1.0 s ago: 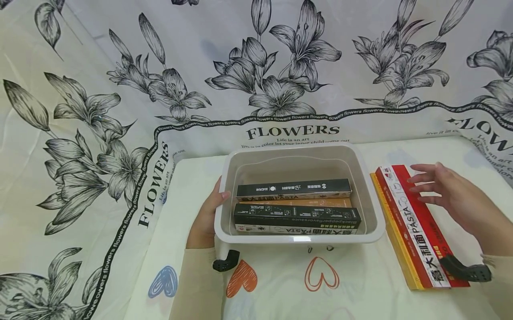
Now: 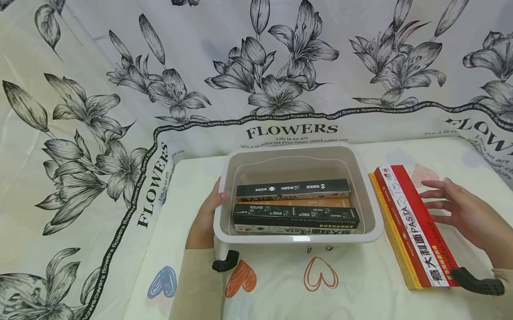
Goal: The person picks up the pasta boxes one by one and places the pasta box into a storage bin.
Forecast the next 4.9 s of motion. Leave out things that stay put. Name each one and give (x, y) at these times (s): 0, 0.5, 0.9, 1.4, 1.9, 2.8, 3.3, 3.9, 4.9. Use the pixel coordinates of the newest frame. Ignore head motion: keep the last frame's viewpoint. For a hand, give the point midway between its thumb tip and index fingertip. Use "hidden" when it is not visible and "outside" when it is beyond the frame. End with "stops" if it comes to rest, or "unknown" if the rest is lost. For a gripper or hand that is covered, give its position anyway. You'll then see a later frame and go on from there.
red pasta box: (417, 223) (417, 223) (417, 223) (417, 223) (420, 219) (424, 208) (424, 203) (422, 191) (419, 171)
right hand: (422, 183) (417, 199) (415, 205) (414, 208) (417, 205) (427, 193) (428, 186) (424, 177) (430, 156)

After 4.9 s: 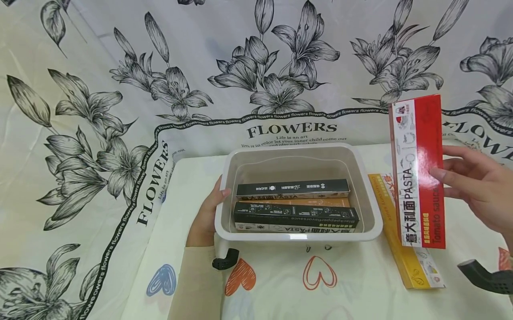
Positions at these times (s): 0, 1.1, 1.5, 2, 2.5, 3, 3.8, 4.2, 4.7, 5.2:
red pasta box: (418, 172) (402, 147) (389, 133) (372, 120) (352, 114) (323, 119) (301, 127) (287, 137) (282, 148) (282, 154)
right hand: (429, 158) (416, 135) (406, 126) (391, 117) (373, 112) (339, 120) (308, 125) (294, 134) (280, 143) (272, 150)

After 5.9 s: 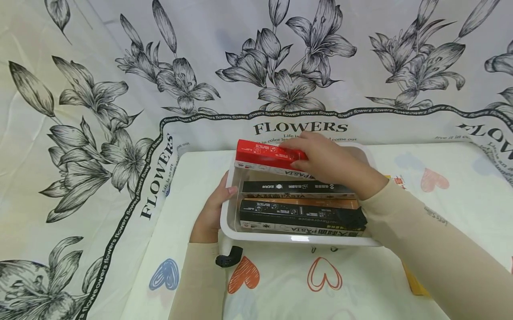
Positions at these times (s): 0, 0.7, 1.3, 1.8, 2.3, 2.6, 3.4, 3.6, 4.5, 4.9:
red pasta box: (294, 161) (299, 168) (299, 172) stops
right hand: (280, 157) (281, 165) (282, 168) (278, 159) (280, 148) (285, 138) (317, 107) (333, 106) (379, 115) (390, 123)

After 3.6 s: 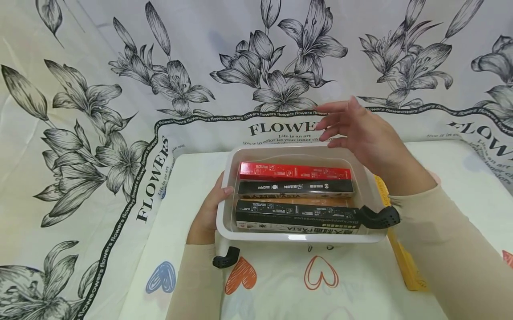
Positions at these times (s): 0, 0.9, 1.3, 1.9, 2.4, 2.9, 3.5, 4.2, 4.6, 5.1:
yellow pasta box: (404, 253) (404, 253) (404, 253) (404, 253) (404, 253) (404, 253) (404, 253) (404, 253) (421, 232) (419, 235)
right hand: (324, 106) (370, 115) (381, 122) (385, 136) (389, 151) (391, 161) (401, 174) (407, 190) (408, 199) (404, 205)

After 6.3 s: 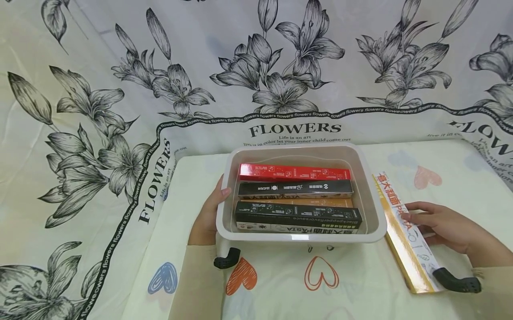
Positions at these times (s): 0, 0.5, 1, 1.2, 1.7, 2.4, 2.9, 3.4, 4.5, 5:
yellow pasta box: (406, 232) (408, 218) (414, 204) (412, 197) (406, 183) (394, 164) (368, 151) (330, 151) (297, 186) (295, 183)
right hand: (402, 213) (411, 201) (414, 184) (412, 178) (408, 166) (397, 145) (370, 133) (331, 135) (280, 171) (274, 175)

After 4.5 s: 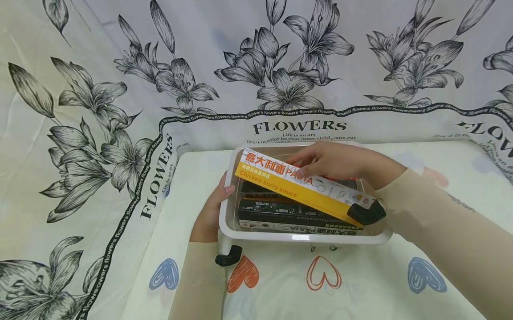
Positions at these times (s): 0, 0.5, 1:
right hand: (284, 171) (278, 174) (277, 184)

